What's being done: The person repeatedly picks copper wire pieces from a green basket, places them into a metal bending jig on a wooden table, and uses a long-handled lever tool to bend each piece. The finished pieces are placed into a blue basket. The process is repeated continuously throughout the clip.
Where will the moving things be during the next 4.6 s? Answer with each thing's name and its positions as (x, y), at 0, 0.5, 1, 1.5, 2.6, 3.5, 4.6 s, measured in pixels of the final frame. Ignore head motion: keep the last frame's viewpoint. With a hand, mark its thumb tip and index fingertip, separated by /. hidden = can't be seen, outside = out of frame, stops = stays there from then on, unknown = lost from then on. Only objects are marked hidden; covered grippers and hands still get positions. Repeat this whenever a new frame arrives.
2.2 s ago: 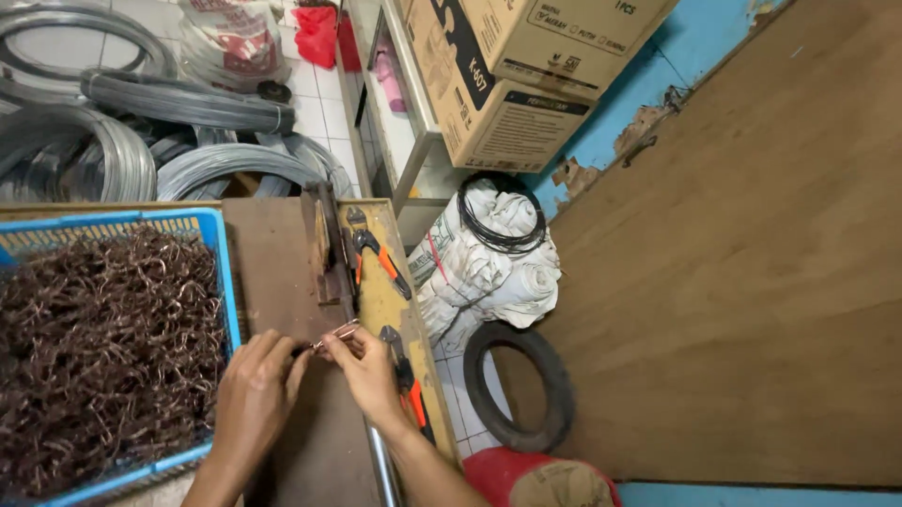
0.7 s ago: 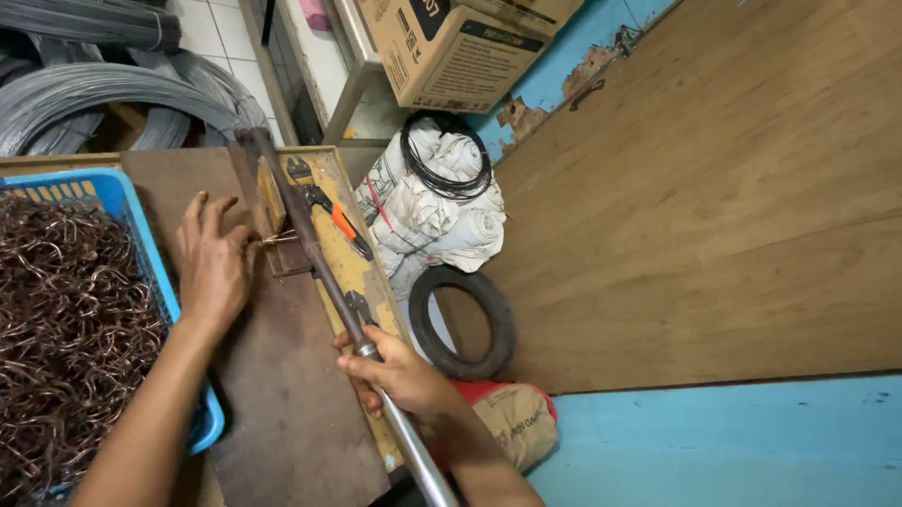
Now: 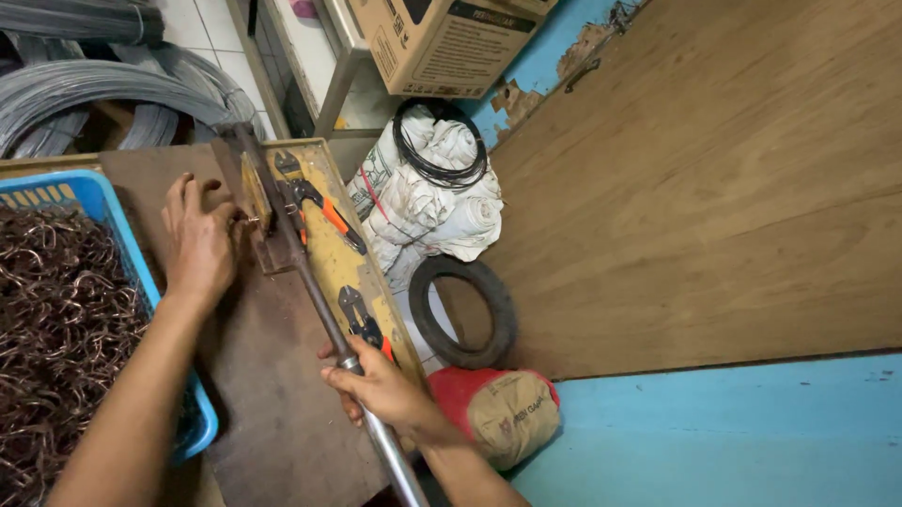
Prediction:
long metal bending lever: (333, 331) (322, 329) (320, 325) (319, 325) (313, 333) (326, 334) (323, 321)
copper wire piece: (251, 223) (250, 217) (250, 219) (251, 222) hidden hidden (269, 227)
left hand: (244, 221)/(235, 215) (240, 220)/(235, 212) (243, 215)/(237, 212) (241, 217)/(239, 219) (239, 222)/(248, 231) (245, 222)/(247, 218) (265, 228)/(255, 225)
right hand: (328, 377)/(324, 356) (319, 378)/(316, 361) (316, 348)/(337, 354) (320, 349)/(328, 353) (318, 356)/(328, 379) (325, 359)/(344, 351) (320, 356)/(340, 362)

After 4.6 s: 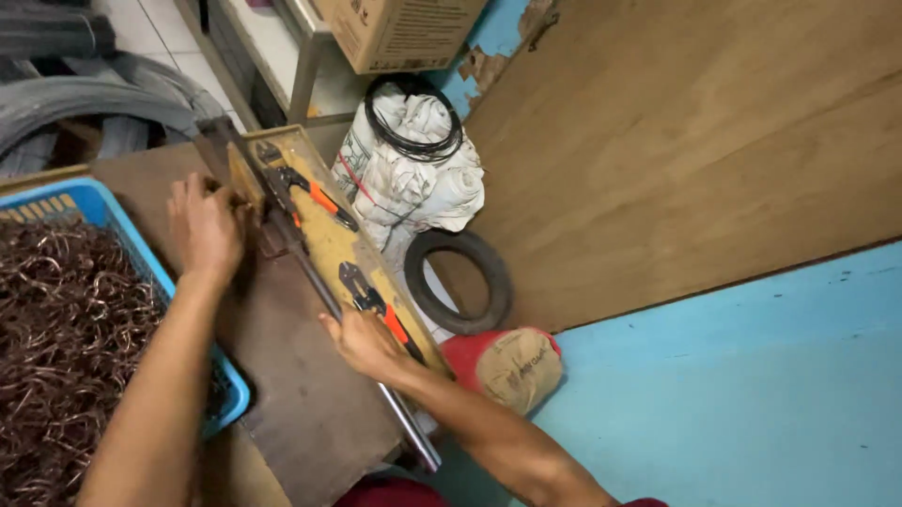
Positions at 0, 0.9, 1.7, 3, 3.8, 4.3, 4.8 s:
long metal bending lever: (318, 289) (331, 301) (338, 312) stops
copper wire piece: (247, 208) (226, 260) (166, 418) hidden hidden hidden hidden
copper wire piece: hidden hidden hidden hidden hidden (239, 383) (311, 331)
left hand: (243, 209)/(232, 208) (224, 280)/(216, 279) (150, 436)/(142, 427) outside outside (206, 448)/(194, 431) (289, 371)/(283, 359)
right hand: (322, 321)/(341, 326) (324, 331)/(341, 334) (186, 416)/(175, 406) outside outside (232, 390)/(235, 380) (295, 345)/(297, 331)

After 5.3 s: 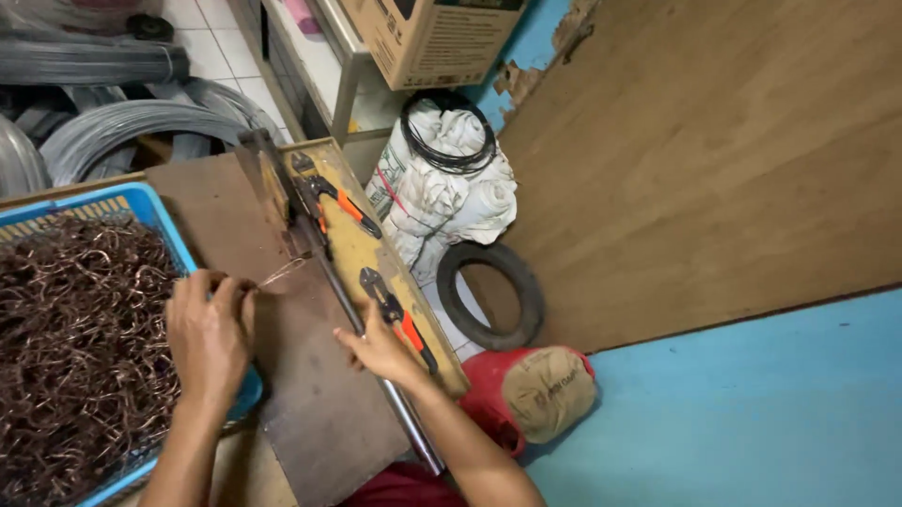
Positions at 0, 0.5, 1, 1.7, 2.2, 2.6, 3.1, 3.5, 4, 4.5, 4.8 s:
long metal bending lever: (347, 303) (361, 283) (359, 282) (354, 299) (346, 302) (350, 306) (355, 288) (353, 301) (356, 316) stops
copper wire piece: (279, 273) (285, 238) (293, 228) (280, 226) (280, 224) (278, 228) (292, 212) (293, 224) (294, 239) (295, 255) (249, 289)
left hand: (250, 296)/(243, 288) (264, 247)/(254, 243) (277, 231)/(272, 237) (273, 224)/(267, 232) (269, 218)/(268, 231) (271, 221)/(268, 229) (286, 211)/(279, 214) (269, 218)/(269, 209) (274, 228)/(274, 222) (274, 254)/(276, 237) (240, 294)/(226, 283)
right hand: (339, 333)/(356, 309) (340, 293)/(336, 286) (345, 297)/(339, 286) (342, 320)/(342, 306) (344, 327)/(340, 320) (347, 322)/(359, 322) (359, 320)/(370, 314) (361, 335)/(377, 316) (356, 334)/(371, 315) (348, 337)/(365, 342) (353, 348)/(362, 333)

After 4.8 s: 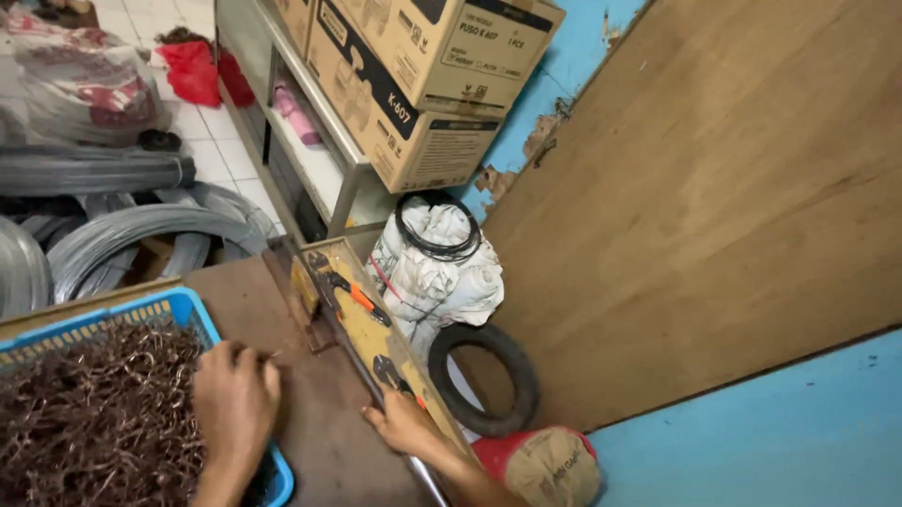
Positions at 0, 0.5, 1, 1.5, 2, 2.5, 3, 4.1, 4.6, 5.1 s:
long metal bending lever: (371, 386) (364, 395) (373, 391) (373, 391) (373, 391) (373, 391) (373, 391) (385, 368) (392, 348) (396, 338)
copper wire piece: hidden hidden hidden hidden hidden outside (270, 459) (322, 386) (310, 319) (326, 297)
left hand: (270, 366)/(257, 355) (155, 471)/(126, 473) outside outside outside outside (232, 504)/(227, 475) (294, 414)/(290, 401) (285, 332)/(280, 327) (309, 307)/(306, 307)
right hand: (370, 413)/(375, 398) (357, 416)/(370, 370) outside outside outside outside (281, 472)/(276, 450) (381, 375)/(391, 349) (377, 361)/(377, 350) (385, 348)/(375, 335)

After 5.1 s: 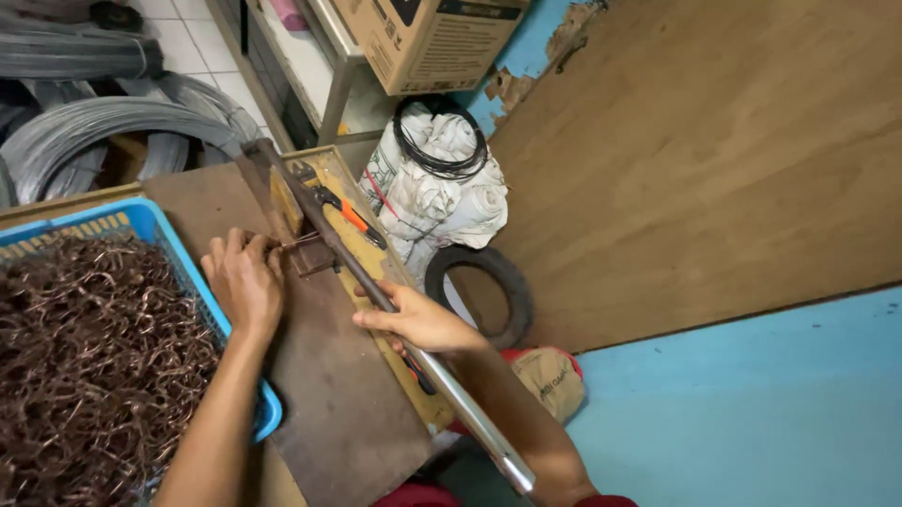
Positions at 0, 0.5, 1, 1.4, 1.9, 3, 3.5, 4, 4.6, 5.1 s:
long metal bending lever: (378, 300) (373, 306) (378, 310) (362, 310) (363, 320) (364, 314) (361, 313) (364, 310) (361, 315) (359, 328)
copper wire piece: (296, 244) (299, 244) (290, 238) (284, 227) (287, 228) (289, 231) (287, 230) (289, 227) (287, 231) hidden
left hand: (276, 256)/(272, 255) (283, 253)/(281, 256) (280, 236)/(273, 240) (277, 226)/(274, 231) (276, 230)/(273, 232) (278, 225)/(277, 232) (274, 223)/(276, 231) (272, 224)/(277, 233) (271, 225)/(276, 232) (265, 246)/(263, 230)
right hand: (362, 317)/(352, 298) (359, 329)/(353, 307) (360, 333)/(356, 307) (355, 344)/(352, 318) (361, 338)/(356, 325) (365, 335)/(377, 321) (363, 336)/(373, 322) (364, 334)/(373, 322) (362, 335)/(370, 327) (360, 353)/(372, 335)

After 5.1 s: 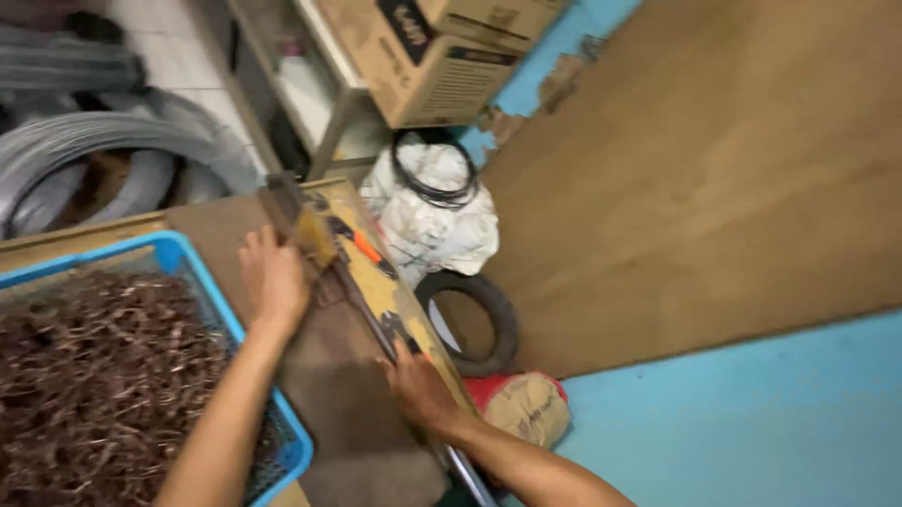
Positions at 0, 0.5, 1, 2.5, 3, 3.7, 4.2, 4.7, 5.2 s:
long metal bending lever: (381, 341) (374, 343) (377, 345) (398, 334) (390, 337) (376, 361) stops
copper wire piece: hidden hidden hidden (315, 279) (261, 335) hidden hidden hidden hidden
left hand: (292, 259)/(289, 243) (296, 257)/(292, 238) (301, 259)/(296, 234) (303, 289)/(302, 272) (247, 362)/(235, 351) (119, 493)/(91, 480) outside outside outside
right hand: (384, 366)/(393, 348) (375, 363)/(390, 351) (379, 366)/(392, 343) (388, 366)/(405, 360) (386, 368)/(402, 351) (370, 372)/(388, 323) outside outside outside

